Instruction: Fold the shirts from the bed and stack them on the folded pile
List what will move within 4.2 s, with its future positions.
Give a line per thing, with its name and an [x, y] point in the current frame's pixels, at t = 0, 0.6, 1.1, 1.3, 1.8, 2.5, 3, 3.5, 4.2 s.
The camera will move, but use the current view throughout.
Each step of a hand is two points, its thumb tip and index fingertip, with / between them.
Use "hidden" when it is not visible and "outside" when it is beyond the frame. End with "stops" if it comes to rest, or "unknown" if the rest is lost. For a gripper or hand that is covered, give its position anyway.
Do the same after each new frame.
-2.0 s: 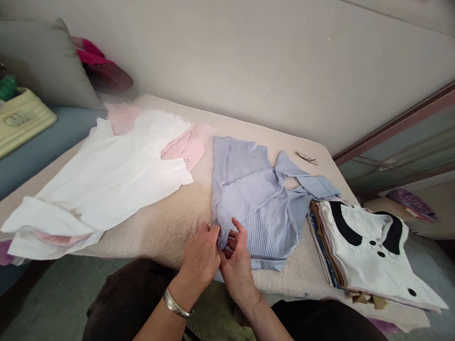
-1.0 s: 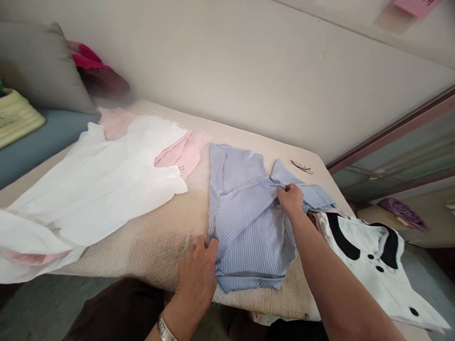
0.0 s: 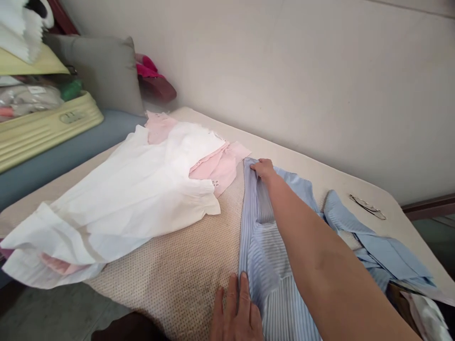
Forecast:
light blue striped shirt: [281, 256] [287, 255] [308, 273] [322, 277] [319, 269] [311, 270] [312, 272] [313, 268] [302, 262]
left hand: [246, 303]/[250, 286] [255, 322]/[256, 314] [222, 298]/[230, 287] [244, 273]/[255, 261] [236, 270]/[232, 274] [231, 276]/[230, 279] [240, 264]/[239, 266] outside/[232, 335] [256, 317]/[241, 306]
right hand: [251, 163]/[253, 163] [236, 169]/[242, 162] [284, 322]/[286, 320] [269, 330]/[275, 317] outside outside outside [274, 331]/outside [268, 317]/[268, 332]

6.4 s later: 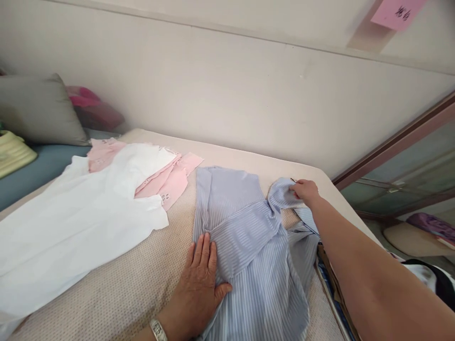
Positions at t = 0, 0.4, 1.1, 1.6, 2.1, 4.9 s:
light blue striped shirt: [245, 244] [245, 250] [242, 246] [238, 248] [236, 238] [234, 237]
left hand: [227, 282]/[216, 244] [227, 282]/[216, 245] [230, 290]/[216, 243] [231, 296]/[215, 244] [230, 292]/[215, 244] [233, 296]/[215, 247]
right hand: [291, 188]/[291, 187] [331, 150]/[336, 150] [227, 136]/[227, 133] [225, 186]/[227, 185] [212, 169]/[217, 169] [224, 169]/[225, 173]

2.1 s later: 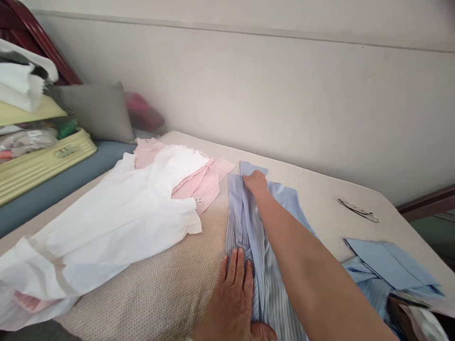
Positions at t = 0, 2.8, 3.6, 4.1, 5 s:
light blue striped shirt: [274, 260] [272, 259] [275, 278] [276, 273] [269, 262]
left hand: [268, 326]/[253, 263] [274, 332]/[251, 266] [259, 286]/[254, 288] [249, 280]/[243, 291] [240, 172]/[237, 172]
right hand: [245, 177]/[251, 177] [260, 179]/[260, 183] [266, 200]/[267, 203] [273, 203]/[271, 201] [265, 204]/[264, 209]

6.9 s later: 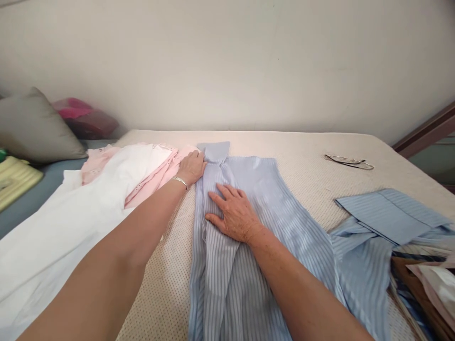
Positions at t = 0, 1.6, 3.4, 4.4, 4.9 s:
light blue striped shirt: [247, 251] [265, 274] [248, 272] [254, 271] [258, 276]
left hand: [206, 162]/[204, 159] [269, 158]/[262, 159] unknown
right hand: [208, 213]/[212, 192] outside outside outside outside

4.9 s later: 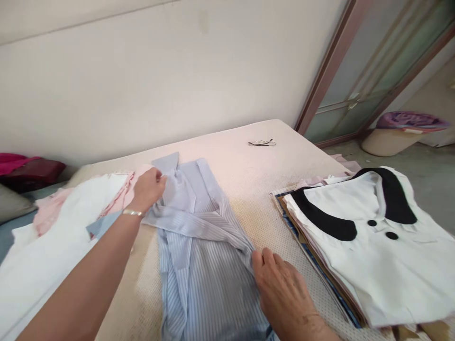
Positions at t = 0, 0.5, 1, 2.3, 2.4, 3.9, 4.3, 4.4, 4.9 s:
light blue striped shirt: [203, 244] [200, 248] [201, 253] [201, 234] [201, 234] [198, 233] [200, 232] [200, 231] [203, 243]
left hand: [164, 178]/[162, 177] [109, 225]/[109, 225] [102, 155]/[101, 151] [198, 165]/[195, 160] [199, 165]/[196, 160] [203, 162]/[197, 158] [201, 164]/[199, 156] [202, 164]/[202, 158] [210, 180]/[211, 177]
right hand: [272, 276]/[259, 270] [274, 271]/[262, 269] [253, 281]/[249, 273] [251, 278]/[246, 278] [247, 279]/[245, 277] [247, 295]/[245, 284] [238, 306]/[246, 284] [237, 307]/[247, 284] [249, 263]/[260, 263]

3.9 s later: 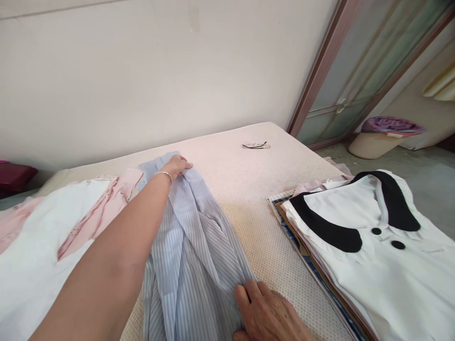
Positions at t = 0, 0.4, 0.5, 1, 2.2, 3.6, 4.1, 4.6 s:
light blue striped shirt: [188, 246] [190, 245] [190, 244] [193, 260] [184, 251] [192, 243] [203, 234] [178, 252]
left hand: [194, 166]/[188, 162] [192, 168]/[190, 160] [193, 168]/[193, 161] [201, 186]/[203, 182] [196, 316]/[216, 288] unknown
right hand: [244, 320]/[242, 307] [234, 335]/[243, 307] [233, 336]/[244, 308] [247, 284]/[258, 282] [272, 326]/[269, 327] [175, 177]/[179, 179] [182, 162]/[186, 159] [148, 205]/[148, 197]

